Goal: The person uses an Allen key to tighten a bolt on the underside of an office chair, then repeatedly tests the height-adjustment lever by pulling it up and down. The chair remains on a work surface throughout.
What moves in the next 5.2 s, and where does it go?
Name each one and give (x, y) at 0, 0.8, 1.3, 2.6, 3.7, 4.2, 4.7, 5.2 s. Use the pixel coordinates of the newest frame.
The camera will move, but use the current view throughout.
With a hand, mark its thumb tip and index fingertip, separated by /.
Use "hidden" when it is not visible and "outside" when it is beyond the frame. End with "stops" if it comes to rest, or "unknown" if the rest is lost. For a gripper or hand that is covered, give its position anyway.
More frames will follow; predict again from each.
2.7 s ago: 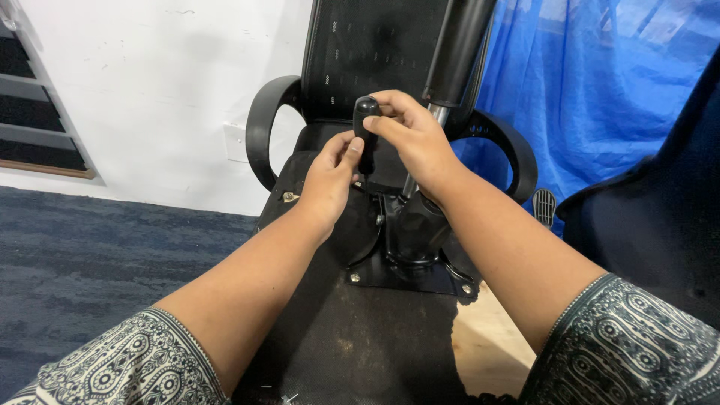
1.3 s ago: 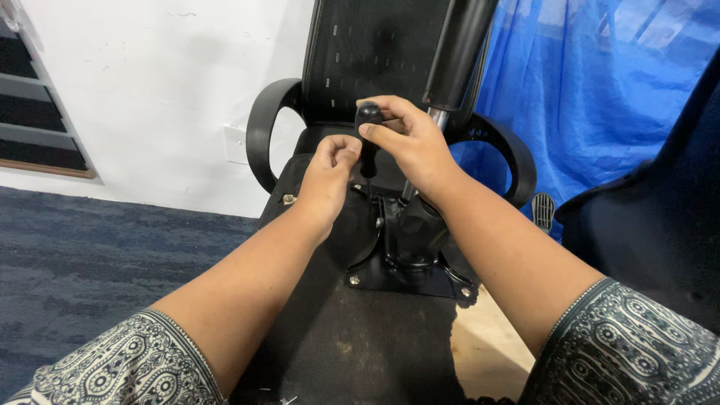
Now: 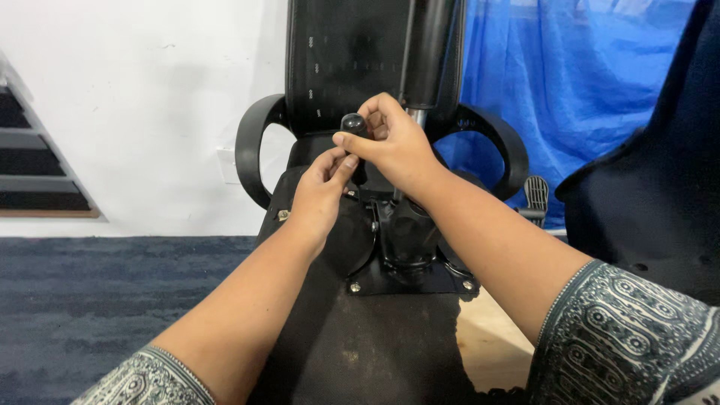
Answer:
left hand: (354, 159)/(359, 153) (352, 165)/(351, 156) (348, 159)/(353, 149) (357, 168)/(352, 162) (350, 161)/(358, 160) (362, 169)/(350, 161) (349, 159)/(343, 144) (340, 153)/(343, 150)
right hand: (340, 138)/(359, 120) (340, 145)/(351, 125) (342, 134)/(354, 119) (342, 135)/(353, 115) (343, 140)/(348, 126) (344, 137)/(346, 129) (338, 139)/(331, 118) (339, 138)/(340, 125)

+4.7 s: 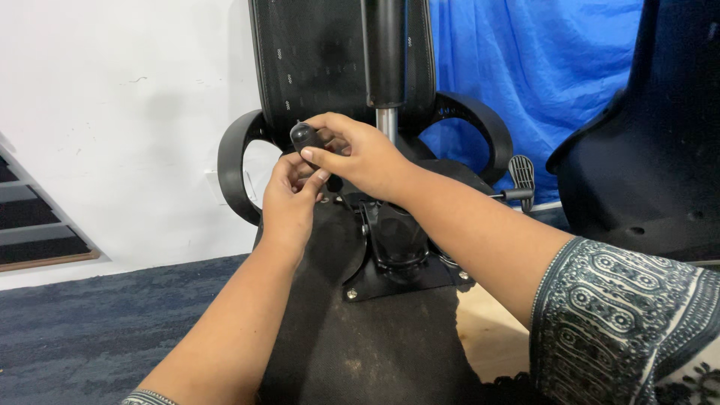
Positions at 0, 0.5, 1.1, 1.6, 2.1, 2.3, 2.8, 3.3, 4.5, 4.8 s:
black-handled screwdriver: (323, 169) (326, 172) (327, 178) (325, 174) (330, 173) (328, 171) (315, 179) (324, 173) (287, 171) (287, 170)
left hand: (327, 170)/(319, 156) (317, 165)/(321, 162) (324, 175)/(322, 167) (326, 180)/(323, 167) (335, 178)/(326, 171) (336, 180)/(332, 169) (338, 190)/(314, 192) (316, 172)/(299, 140) (262, 145)/(250, 139) (262, 143)/(251, 138)
right hand: (310, 154)/(302, 133) (312, 152)/(312, 138) (313, 164)/(319, 140) (314, 157)/(306, 135) (314, 160)/(315, 130) (317, 156)/(306, 127) (307, 177)/(321, 147) (310, 159)/(318, 141) (317, 153)/(315, 138) (317, 151)/(316, 137)

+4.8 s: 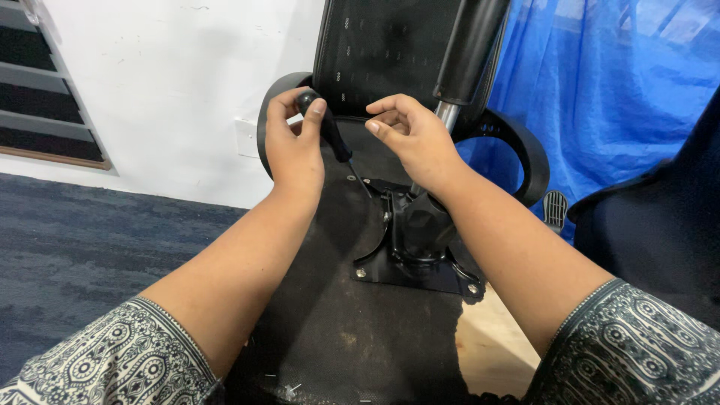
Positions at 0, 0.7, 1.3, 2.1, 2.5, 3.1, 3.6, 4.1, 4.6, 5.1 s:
black-handled screwdriver: (333, 136) (348, 146) (362, 148) (394, 137) (385, 137) (380, 137) (375, 139) (373, 143) stops
left hand: (319, 102)/(308, 93) (346, 119)/(330, 110) (369, 134)/(352, 116) (411, 229)/(380, 184) (438, 265)/(402, 212) (447, 265)/(409, 207) (443, 262)/(419, 222) (448, 263)/(429, 215) (440, 270)/(418, 211) (435, 269)/(419, 216)
right hand: (370, 126)/(371, 112) (367, 126)/(368, 112) (360, 154)/(362, 116) (380, 146)/(390, 116) (371, 151)/(375, 125) (366, 149)/(369, 119) (363, 152)/(364, 125) (361, 155)/(362, 128) stops

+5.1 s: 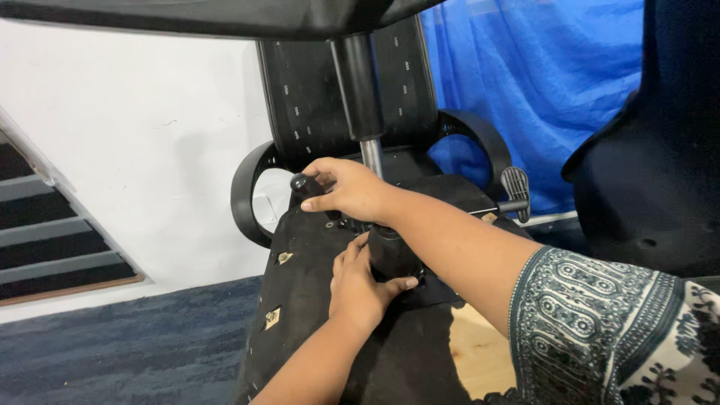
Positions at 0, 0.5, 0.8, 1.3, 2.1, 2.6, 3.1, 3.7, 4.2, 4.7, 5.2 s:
black-handled screwdriver: (317, 195) (320, 199) (320, 195) (306, 197) (305, 205) (297, 209) (297, 214) (295, 211) (294, 212) (293, 213) (296, 208)
left hand: (413, 287)/(384, 240) (403, 289)/(383, 254) (405, 288)/(381, 250) (351, 263)/(317, 222) (275, 208)/(268, 183) (282, 204)/(269, 182) (271, 202)/(263, 189) (280, 206)/(259, 187) (272, 203)/(259, 187) (289, 208)/(270, 198) (276, 201)/(271, 194)
right hand: (304, 210)/(298, 188) (309, 211)/(303, 194) (306, 205)/(302, 189) (296, 214)/(297, 188) (290, 212)/(294, 193) (297, 226)/(292, 204) (298, 224)/(293, 207) (300, 232)/(297, 210) (305, 231)/(304, 209) (303, 232)/(299, 212) (299, 229)/(301, 208)

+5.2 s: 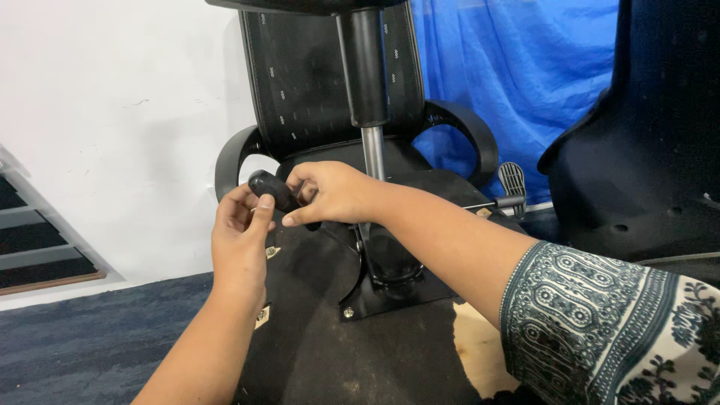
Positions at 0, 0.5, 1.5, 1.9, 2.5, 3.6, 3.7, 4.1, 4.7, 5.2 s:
left hand: (269, 195)/(262, 186) (276, 196)/(268, 187) (272, 195)/(267, 184) (266, 195)/(261, 172) (264, 197)/(258, 175) (259, 193)/(261, 179) (262, 192)/(261, 178) (270, 195)/(263, 179) (273, 193)/(270, 183) (270, 192)/(258, 182)
right hand: (293, 225)/(294, 202) (290, 220)/(293, 198) (286, 214)/(287, 186) (285, 200)/(277, 184) (293, 215)/(288, 178) (290, 217)/(282, 184) (289, 219)/(290, 190) stops

